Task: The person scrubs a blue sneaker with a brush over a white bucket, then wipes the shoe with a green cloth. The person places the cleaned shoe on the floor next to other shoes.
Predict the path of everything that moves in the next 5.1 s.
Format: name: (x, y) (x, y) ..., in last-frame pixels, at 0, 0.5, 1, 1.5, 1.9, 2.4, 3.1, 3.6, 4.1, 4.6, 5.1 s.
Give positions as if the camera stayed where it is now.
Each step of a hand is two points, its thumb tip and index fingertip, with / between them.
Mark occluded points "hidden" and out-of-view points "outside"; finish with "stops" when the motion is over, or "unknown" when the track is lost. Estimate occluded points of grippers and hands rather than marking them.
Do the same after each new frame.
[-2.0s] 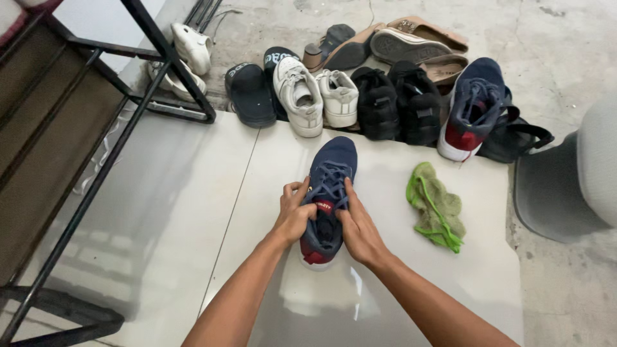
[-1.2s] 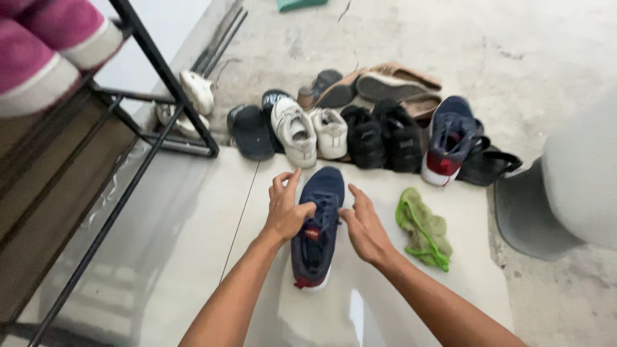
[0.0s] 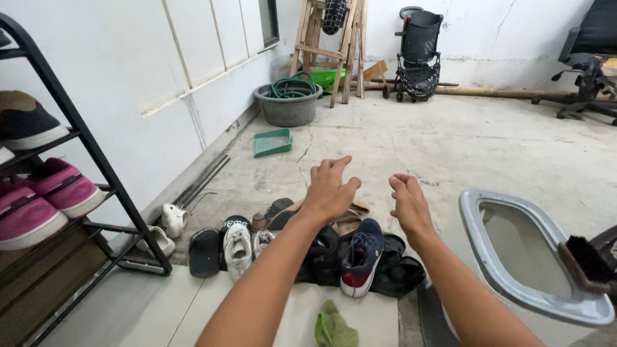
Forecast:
navy sneaker with red heel: (362, 256) (362, 256) (362, 256) (361, 260) (364, 256) (365, 230) (390, 177) (428, 170) (488, 163) (516, 173) (526, 151)
wooden brush with black bristles: (586, 263) (586, 263) (586, 263) (586, 263) (586, 263) (586, 263) (586, 263) (586, 263) (582, 253) (576, 255) outside
left hand: (356, 183)/(347, 159) (371, 189)/(365, 172) (366, 242)/(360, 224) (354, 268)/(349, 258) (362, 268)/(350, 251) (378, 242)/(350, 223) (401, 201)/(385, 176) (443, 192)/(425, 173) (491, 175)/(491, 170) (520, 180)/(519, 176) (537, 155)/(525, 154)
right hand: (394, 179)/(395, 178) (395, 196)/(402, 192) (377, 247)/(392, 235) (364, 274)/(385, 265) (365, 274)/(381, 271) (364, 253)/(383, 239) (402, 227)/(405, 188) (468, 215)/(451, 177) (564, 260)/(613, 248) (565, 268)/(586, 270) outside

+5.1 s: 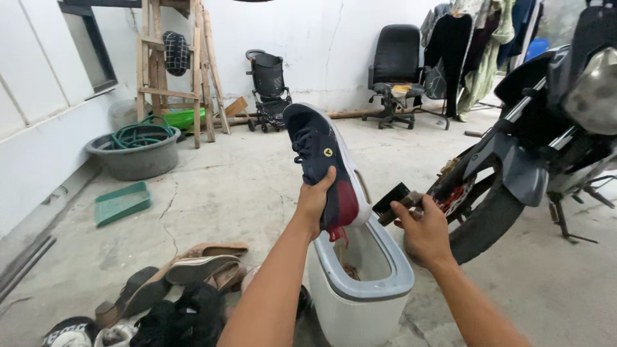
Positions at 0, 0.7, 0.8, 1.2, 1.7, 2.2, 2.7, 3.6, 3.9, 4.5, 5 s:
navy sneaker with red heel: (326, 166) (342, 173) (340, 176) (318, 165) (320, 169) (330, 178) (336, 184) (331, 182) (325, 179) (334, 177) (325, 172)
wooden brush with black bristles: (397, 204) (383, 195) (366, 196) (357, 209) (355, 207) (348, 198) (356, 193) (347, 194) (355, 196) (344, 191) (342, 204)
left hand: (332, 168)/(331, 167) (352, 187)/(341, 170) (351, 186)/(348, 174) (327, 172)/(320, 159) (328, 180)/(328, 169) (333, 194)/(332, 183) (337, 204)/(333, 175) (329, 206)/(330, 190) (322, 201)/(321, 188) (331, 199)/(330, 174) (325, 193)/(323, 173)
right hand: (393, 204)/(402, 202) (387, 194)/(400, 166) (368, 200)/(382, 169) (357, 218)/(371, 195) (356, 216)/(369, 193) (351, 210)/(363, 188) (356, 206)/(369, 185) (345, 206)/(359, 184) (355, 206)/(369, 183) (342, 202)/(357, 179) (342, 214)/(355, 193)

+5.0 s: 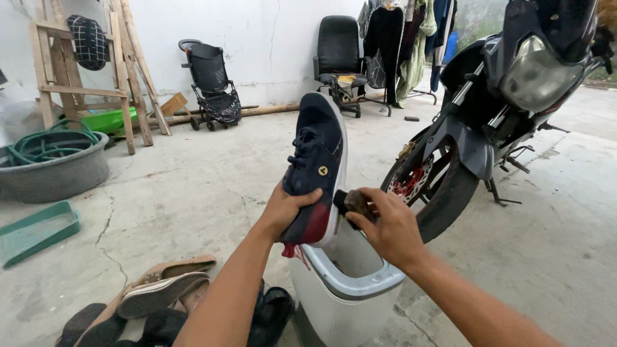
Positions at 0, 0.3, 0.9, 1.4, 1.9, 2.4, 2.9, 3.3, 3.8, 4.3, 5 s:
navy sneaker with red heel: (316, 172) (321, 172) (298, 162) (291, 158) (288, 163) (288, 166) (290, 164) (297, 165) (299, 165) (313, 175) (312, 175)
wooden brush with black bristles: (352, 203) (351, 198) (352, 213) (356, 214) (349, 207) (348, 213) (357, 221) (359, 217) (357, 207) (352, 194) (371, 188)
left hand: (320, 193)/(312, 172) (326, 194)/(316, 173) (306, 178)/(299, 165) (304, 169)/(295, 158) (303, 165)/(291, 156) (301, 164)/(279, 157) (299, 163)/(294, 157) (308, 168)/(299, 158) (308, 174)/(305, 165) (319, 192)/(314, 181) (312, 199)/(311, 182)
right hand: (347, 213)/(359, 191) (343, 210)/(355, 185) (347, 225)/(357, 200) (352, 227)/(363, 203) (345, 224)/(356, 201) (344, 226)/(356, 204) (353, 235)/(361, 211) (357, 230)/(362, 202) (354, 221)/(364, 193) (350, 208)/(360, 182) (367, 201)/(380, 176)

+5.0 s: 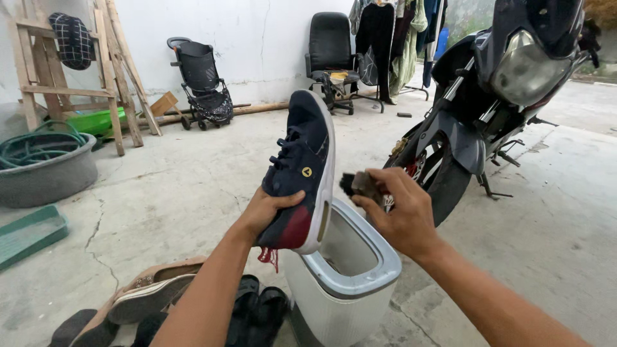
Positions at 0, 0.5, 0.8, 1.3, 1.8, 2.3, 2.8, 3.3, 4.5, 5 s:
navy sneaker with red heel: (302, 173) (310, 175) (309, 174) (323, 176) (323, 189) (322, 189) (316, 183) (310, 186) (311, 191) (311, 198)
wooden brush with black bristles: (360, 185) (359, 173) (362, 204) (369, 204) (363, 204) (359, 209) (344, 178) (350, 185) (353, 197) (357, 203)
left hand: (302, 197)/(301, 180) (311, 200)/(308, 181) (309, 198)/(308, 180) (330, 185)/(303, 148) (332, 171)/(302, 172) (335, 171)/(313, 170) (319, 160)/(302, 161) (313, 167)/(296, 176) (316, 168)/(300, 176) (316, 174)/(301, 175)
right hand: (356, 198)/(369, 173) (357, 189)/(372, 163) (363, 195)/(375, 182) (375, 182)/(367, 183) (369, 185)/(368, 183) (361, 190)/(365, 186) (340, 192)/(346, 164) (347, 197)/(353, 170) (346, 209)/(358, 186) (350, 214)/(360, 190)

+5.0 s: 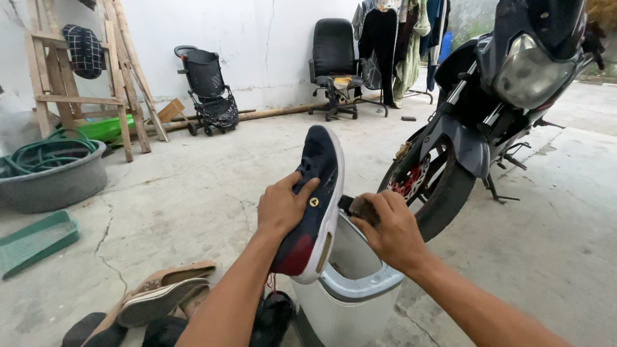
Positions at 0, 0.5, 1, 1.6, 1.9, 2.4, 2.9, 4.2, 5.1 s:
navy sneaker with red heel: (313, 203) (314, 206) (317, 209) (316, 204) (317, 211) (303, 213) (298, 215) (322, 213) (319, 183)
wooden brush with black bristles: (359, 208) (355, 203) (367, 177) (365, 188) (369, 173) (370, 189) (377, 173) (392, 211) (372, 212)
left hand: (318, 179)/(303, 180) (320, 185)/(306, 188) (326, 189)/(311, 188) (322, 185)/(308, 183) (325, 198)/(309, 198) (314, 205)/(299, 202) (308, 213)/(294, 206) (331, 219)/(317, 207) (321, 168)/(336, 175)
right hand: (352, 219)/(361, 196) (349, 215)/(360, 191) (361, 189)/(378, 170) (359, 197)/(371, 176) (362, 184)/(376, 164) (365, 197)/(374, 172) (374, 180)/(384, 157) (379, 180)/(375, 172) (357, 192)/(369, 188)

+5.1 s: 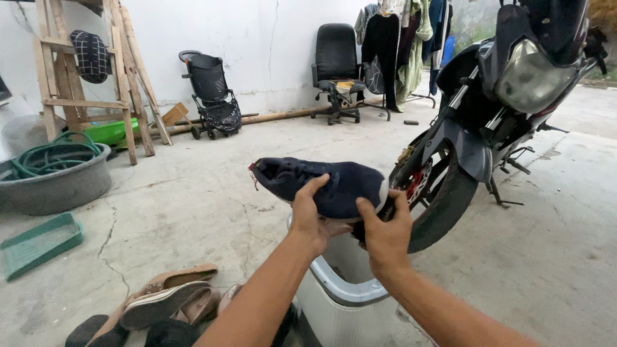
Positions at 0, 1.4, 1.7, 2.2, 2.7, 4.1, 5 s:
navy sneaker with red heel: (323, 188) (271, 178) (269, 178) (280, 179) (299, 180) (311, 188) (309, 191)
wooden brush with black bristles: (376, 218) (345, 213) (348, 228) (351, 210) (348, 198) (361, 213) (366, 210)
left hand: (325, 173)/(340, 180) (292, 181)/(242, 168) (288, 179)/(242, 167) (299, 184)/(263, 164) (315, 188)/(288, 161) (317, 203)/(306, 170) (312, 207)/(307, 178)
right hand: (361, 198)/(373, 193) (346, 232)/(354, 204) (348, 242)/(352, 214) (352, 229)/(359, 198) (354, 219)/(362, 187) (360, 229)/(365, 199) (366, 224)/(371, 195)

